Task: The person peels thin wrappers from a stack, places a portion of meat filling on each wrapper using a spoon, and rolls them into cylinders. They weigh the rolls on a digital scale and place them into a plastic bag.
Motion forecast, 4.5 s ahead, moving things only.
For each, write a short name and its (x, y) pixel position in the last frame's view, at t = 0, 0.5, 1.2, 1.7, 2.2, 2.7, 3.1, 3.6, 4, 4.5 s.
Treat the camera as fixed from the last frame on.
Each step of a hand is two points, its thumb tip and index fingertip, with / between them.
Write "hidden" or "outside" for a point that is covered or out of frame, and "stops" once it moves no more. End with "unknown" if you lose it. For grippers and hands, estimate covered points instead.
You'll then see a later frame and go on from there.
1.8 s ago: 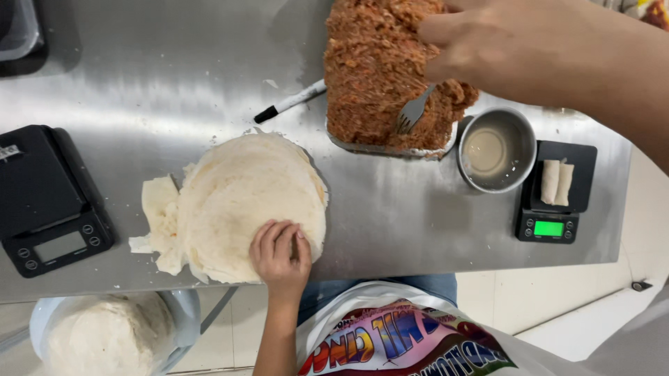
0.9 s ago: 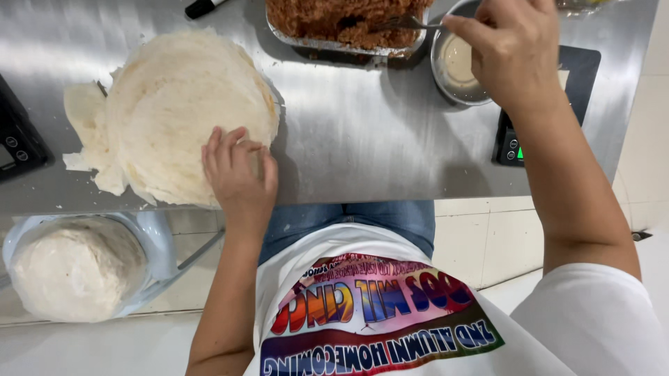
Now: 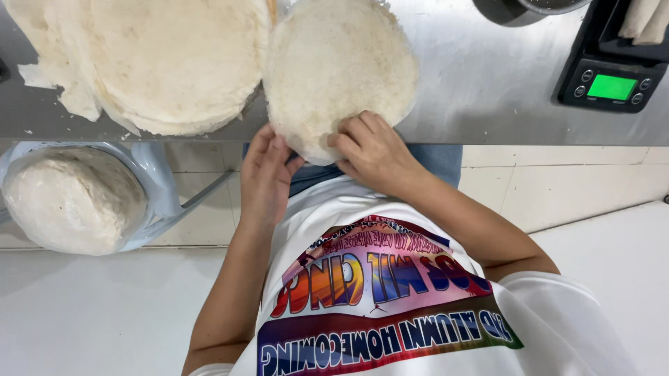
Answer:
round cream wrapper sheets: (341, 75) (351, 80) (396, 75) (401, 72) (404, 73) (392, 75) (394, 75) (394, 76) (394, 79) (391, 84)
left hand: (281, 142)/(286, 121) (294, 136)/(276, 113) (332, 137)/(320, 112) (345, 141)/(332, 114) (361, 137)/(349, 127) (343, 146)/(325, 123) (335, 141)/(321, 118) (342, 138)/(315, 107) (338, 129)/(327, 102) (342, 122)/(321, 101)
right hand: (332, 162)/(333, 145) (368, 155)/(368, 161) (373, 123)/(354, 119) (352, 133)/(350, 128) (362, 130)/(357, 134) (363, 128)/(343, 121) (346, 135)/(341, 128) (351, 132)/(351, 134) (349, 130)/(357, 137) (358, 116)/(356, 105)

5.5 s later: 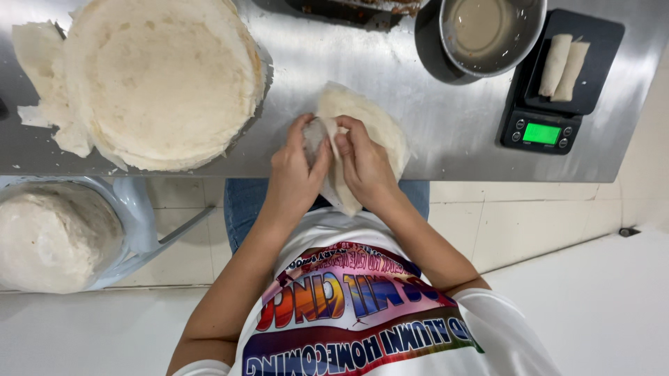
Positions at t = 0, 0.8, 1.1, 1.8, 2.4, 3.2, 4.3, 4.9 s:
metal fork: hidden outside outside outside outside (388, 118) (477, 27) (477, 27)
thin translucent wrapper: (319, 146) (255, 136) (96, 190) (345, 110) (351, 93) (351, 93) (337, 101) (324, 99)
round cream wrapper sheets: (371, 131) (427, 142) (185, 25) (179, 68) stops
left hand: (328, 148)/(312, 124) (213, 128)/(217, 144) (52, 197)/(64, 188) (336, 125)/(329, 109) (344, 53)/(346, 45) (342, 194)/(336, 185) (322, 147)/(317, 145) (312, 152)/(302, 139)
right hand: (340, 142)/(337, 129) (514, 120)/(521, 112) (233, 111)/(218, 103) (568, 0)/outside (462, 2)/outside (423, 137)/(403, 135) (361, 137)/(354, 131) (334, 143)/(333, 142)

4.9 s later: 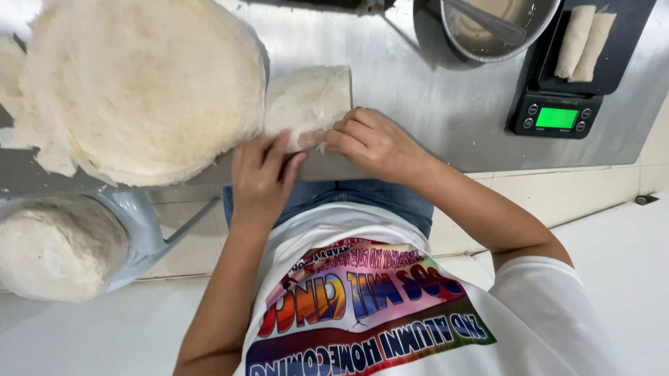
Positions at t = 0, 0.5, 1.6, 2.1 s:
thin translucent wrapper: (308, 107) (328, 93) (317, 72) (329, 98)
left hand: (305, 152)/(292, 139) (331, 135)/(330, 139) (309, 92)/(305, 87) (336, 117)/(330, 93)
right hand: (326, 143)/(326, 142) (335, 137)/(327, 129) (323, 92)/(326, 92) (340, 123)/(330, 101)

